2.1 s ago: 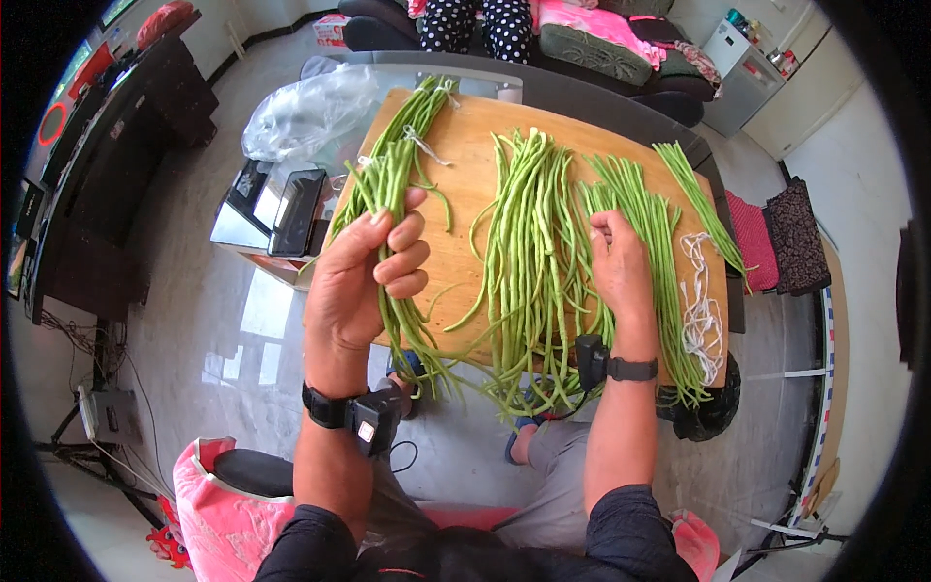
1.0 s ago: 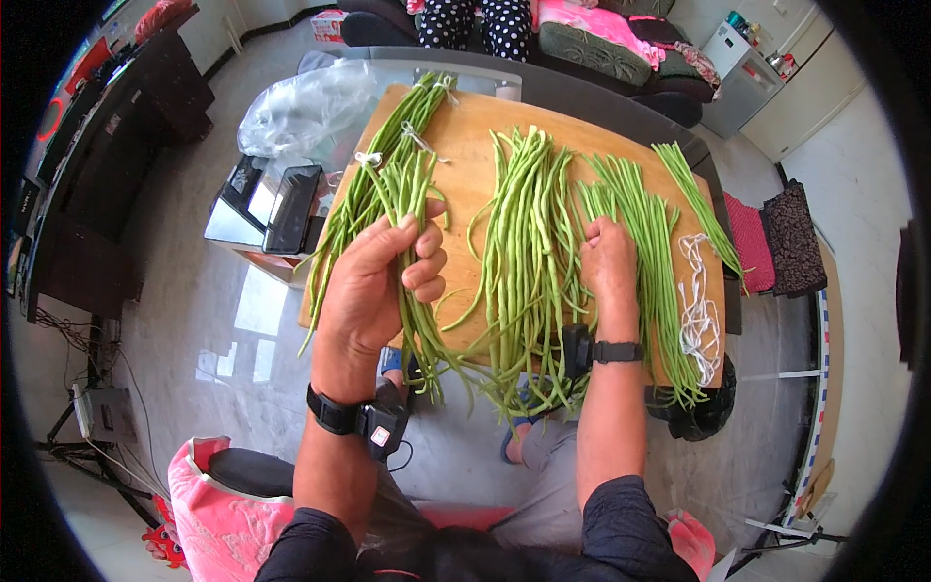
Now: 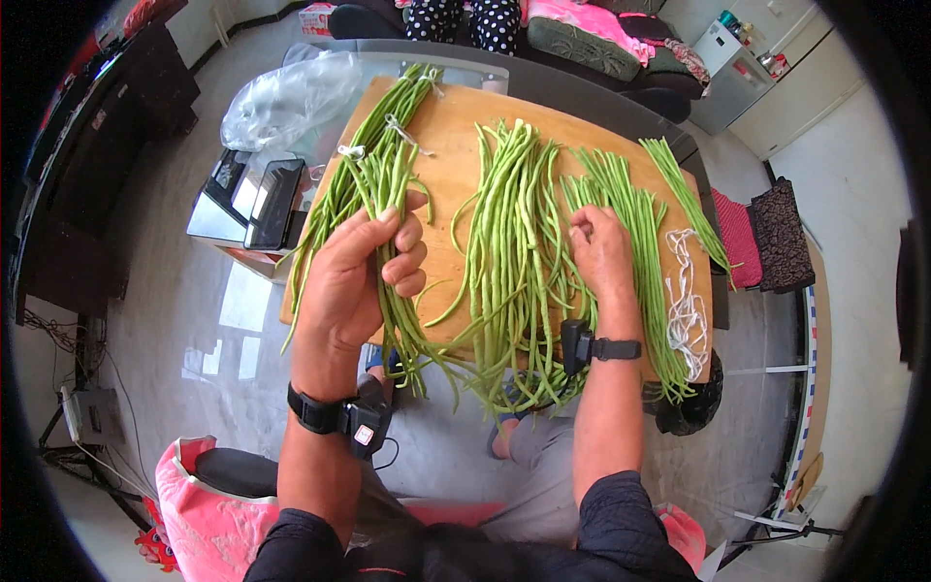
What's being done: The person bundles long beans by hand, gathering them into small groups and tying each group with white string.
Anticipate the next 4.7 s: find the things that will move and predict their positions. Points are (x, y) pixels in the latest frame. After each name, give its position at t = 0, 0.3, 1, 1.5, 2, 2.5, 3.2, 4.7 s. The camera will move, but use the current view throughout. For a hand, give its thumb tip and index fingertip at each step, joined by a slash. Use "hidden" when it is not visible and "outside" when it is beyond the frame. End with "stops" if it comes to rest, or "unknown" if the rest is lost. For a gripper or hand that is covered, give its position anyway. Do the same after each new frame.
bunch of long green beans: (391, 298) (395, 298) (424, 296) (424, 278) (418, 276) (416, 273) (466, 238) (484, 277)
single long green bean: hidden (560, 238) (597, 232) (447, 247) (447, 269) (435, 277) hidden hidden
left hand: (389, 211)/(424, 198) (394, 212)/(429, 198) (419, 220)/(448, 209) (420, 224)/(442, 207) (398, 214)/(422, 198) (410, 215)/(432, 195) (478, 249)/(492, 248) (496, 291)/(497, 254)
right hand: (578, 231)/(579, 222) (570, 232)/(561, 211) (615, 207)/(609, 187) (473, 273)/(462, 265) (465, 306)/(458, 297) (457, 310)/(454, 302) (484, 240)/(501, 256) (485, 249)/(500, 241)

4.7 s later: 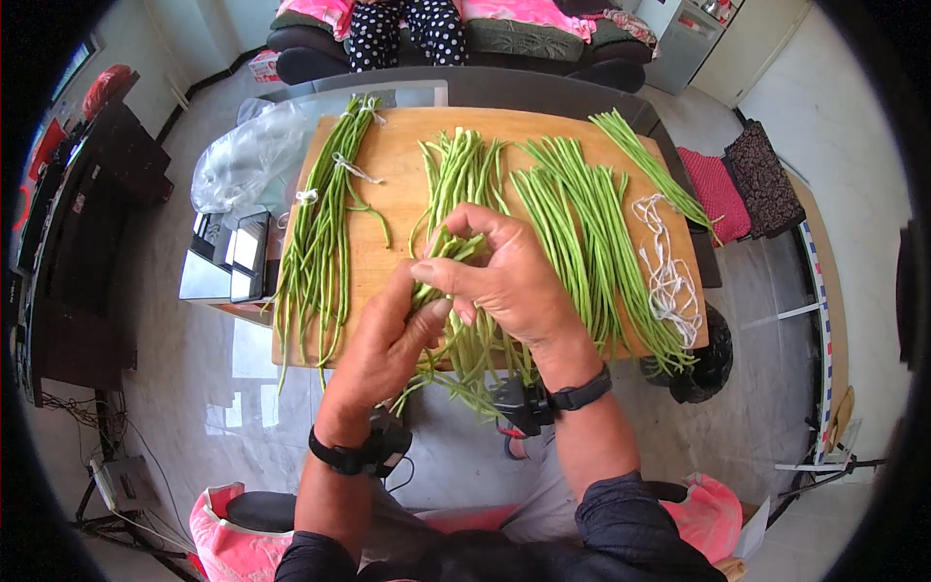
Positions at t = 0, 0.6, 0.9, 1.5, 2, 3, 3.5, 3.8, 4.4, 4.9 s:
bunch of long green beans: (431, 291) (443, 288) (440, 276) (315, 351) (331, 352) (381, 337) (376, 319) (371, 312) (366, 312) (353, 311)
single long green bean: hidden hidden hidden hidden (513, 243) (540, 219) (564, 189) (428, 291) (405, 317) (383, 340)
left hand: (448, 302)/(445, 266) (458, 295)/(465, 294) (438, 290)/(468, 302) (262, 247)/(288, 256) (293, 248)/(320, 259) (366, 249)/(390, 264) (363, 248)/(388, 253) (340, 244)/(361, 245) (318, 248)/(339, 240) (310, 245)/(339, 247)
right hand: (420, 267)/(435, 255) (442, 262)/(447, 233) (441, 278)/(432, 245) (571, 196)/(570, 191) (517, 234)/(513, 217) (536, 197)/(538, 184) (564, 185)/(564, 166) (435, 299)/(435, 285) (415, 324)/(429, 326) (402, 340)/(418, 336)

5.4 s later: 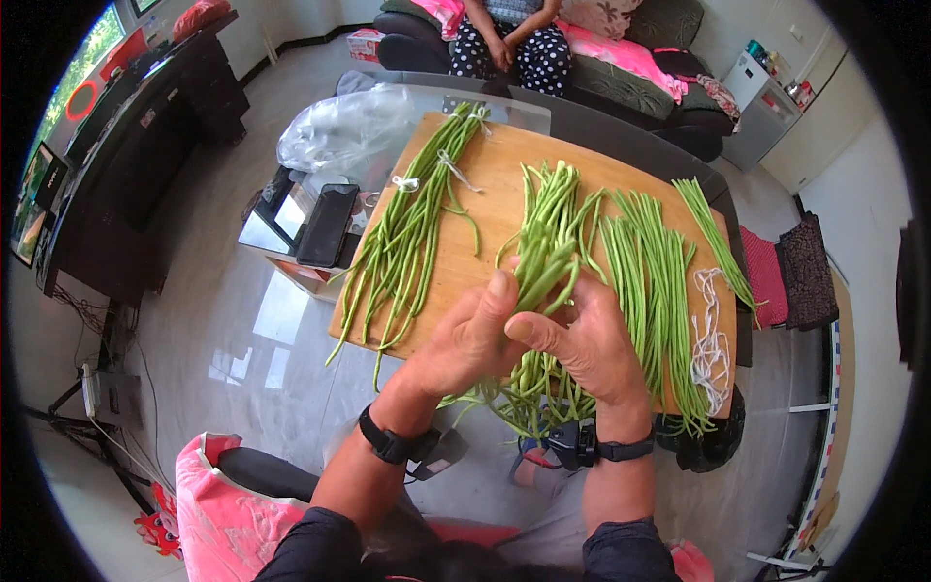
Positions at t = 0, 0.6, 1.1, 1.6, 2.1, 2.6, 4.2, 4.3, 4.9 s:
bunch of long green beans: (535, 288) (548, 341) (587, 328) (610, 340) (664, 370) (594, 410) (520, 281) (520, 276) (510, 302)
left hand: (498, 258)/(539, 319) (547, 295)/(574, 349) (580, 370)/(576, 368) (556, 391)/(546, 379) (503, 413)/(510, 371) (582, 466)/(610, 311) (525, 298)/(528, 320) (518, 286)/(523, 311) (514, 275)/(521, 305)
right hand: (502, 332)/(524, 273) (553, 280)/(553, 291) (678, 234)/(658, 262) (779, 253)/(753, 289) (819, 298)/(789, 319) (583, 339)/(620, 350) (659, 302)/(663, 286) (687, 300)/(691, 290) (692, 350)/(684, 347)

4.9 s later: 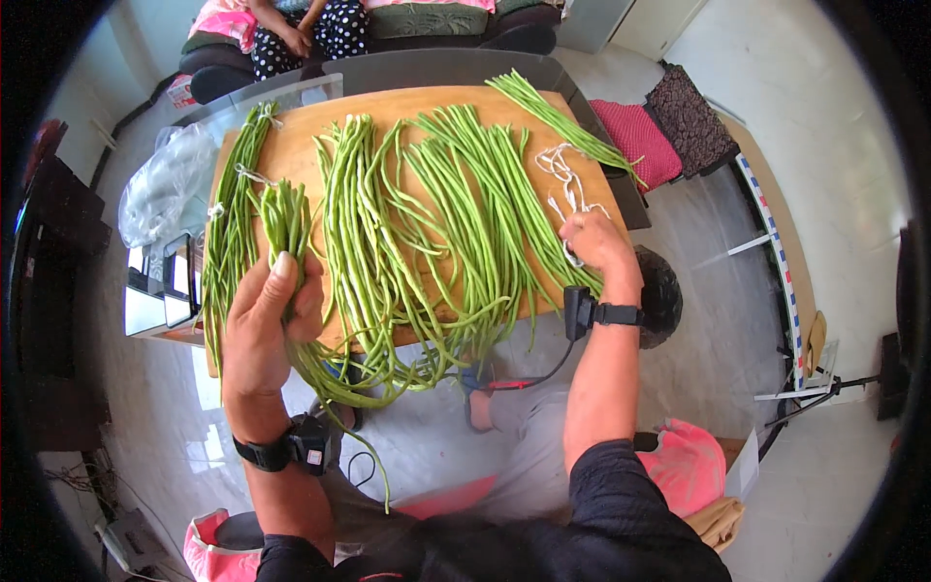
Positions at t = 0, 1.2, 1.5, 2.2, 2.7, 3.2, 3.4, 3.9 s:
bunch of long green beans: (294, 276) (273, 312) (266, 313) (300, 317) (294, 266) (318, 262) stops
white string: (573, 240) (515, 123) (360, 259) (327, 247) (360, 266) (350, 276) (342, 275) (337, 275)
left hand: (281, 251)/(310, 273) (254, 254)/(286, 264) (244, 253)/(277, 263) (290, 253)/(324, 276) (302, 261)/(328, 285) (324, 278)/(349, 287) (325, 278)/(354, 279) (327, 278)/(358, 281)
right hand: (572, 233)/(563, 233) (581, 146)/(573, 134) (428, 250)/(404, 247) (382, 229)/(372, 227) (392, 238)/(396, 232) (340, 253)/(356, 251) (328, 257)/(345, 255) (331, 256)/(351, 250)

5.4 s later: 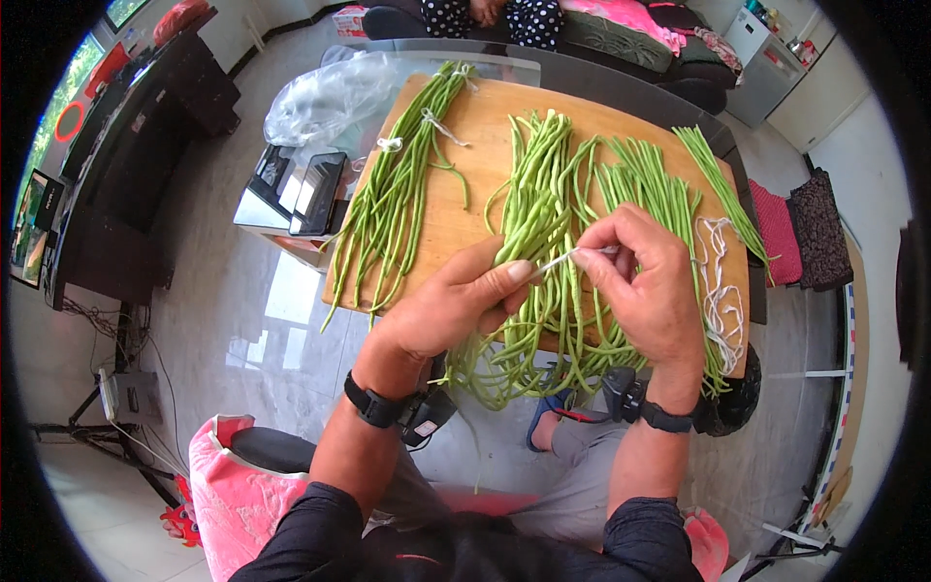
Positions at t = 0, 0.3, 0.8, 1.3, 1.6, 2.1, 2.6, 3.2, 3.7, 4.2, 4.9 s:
bunch of long green beans: (521, 250) (531, 255) (533, 259) (512, 265) (532, 288) (546, 388) (484, 237) (505, 258) (532, 357) (471, 292) (469, 303)
white string: (560, 259) (569, 257) (570, 261) (578, 267) (572, 282) (554, 346) (519, 246) (520, 276) (539, 344) (496, 234) (529, 239)
left hand: (529, 262)/(536, 284) (538, 269)/(546, 290) (541, 276)/(542, 298) (526, 281)/(523, 300) (536, 318)/(531, 307) (540, 408)/(554, 385) (495, 242)/(497, 269) (508, 276)/(490, 268) (522, 369)/(529, 343) (490, 240)/(513, 255) (485, 227)/(509, 231)
right hand: (587, 256)/(600, 255) (596, 249)/(611, 249) (600, 251)/(614, 248) (624, 262)/(632, 258) (609, 277)/(624, 273) (575, 296)/(578, 292) (560, 276)/(571, 287) (553, 302)/(558, 299) (554, 311)/(560, 307) (536, 257)/(536, 265) (584, 268)/(579, 278)

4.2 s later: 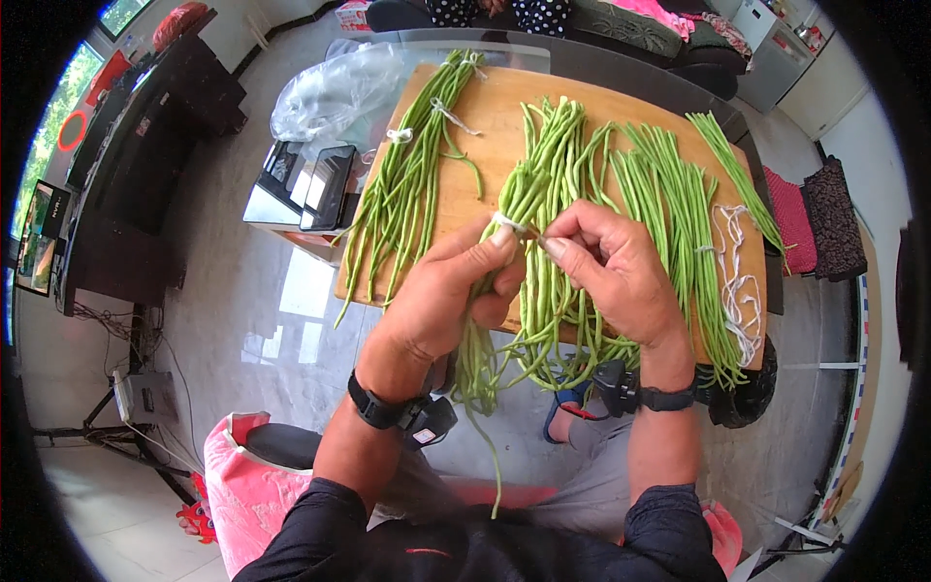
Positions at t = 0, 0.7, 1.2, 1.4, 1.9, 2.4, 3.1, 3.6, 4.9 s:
bunch of long green beans: (487, 284) (486, 295) (495, 289) (496, 287) (508, 285) (510, 284) (515, 281) (503, 282) (503, 282)
white string: (512, 224) (547, 228) (513, 229) (519, 232) (539, 235) (533, 230) (538, 212) (526, 204) (518, 218)
left hand: (506, 231)/(530, 246) (501, 217)/(525, 221) (480, 199)/(519, 197) (487, 205)/(519, 206) (496, 209)/(537, 218) (501, 208)/(537, 222) (523, 209)/(542, 203) (518, 209)/(509, 181) (510, 207)/(509, 205)
right hand: (554, 247)/(554, 255) (604, 258)/(599, 269) (559, 235)/(562, 230) (525, 254)/(534, 247) (543, 236)/(554, 233) (551, 218)/(546, 208) (552, 197)/(558, 199) (538, 194)/(547, 193) (530, 207)/(535, 201)

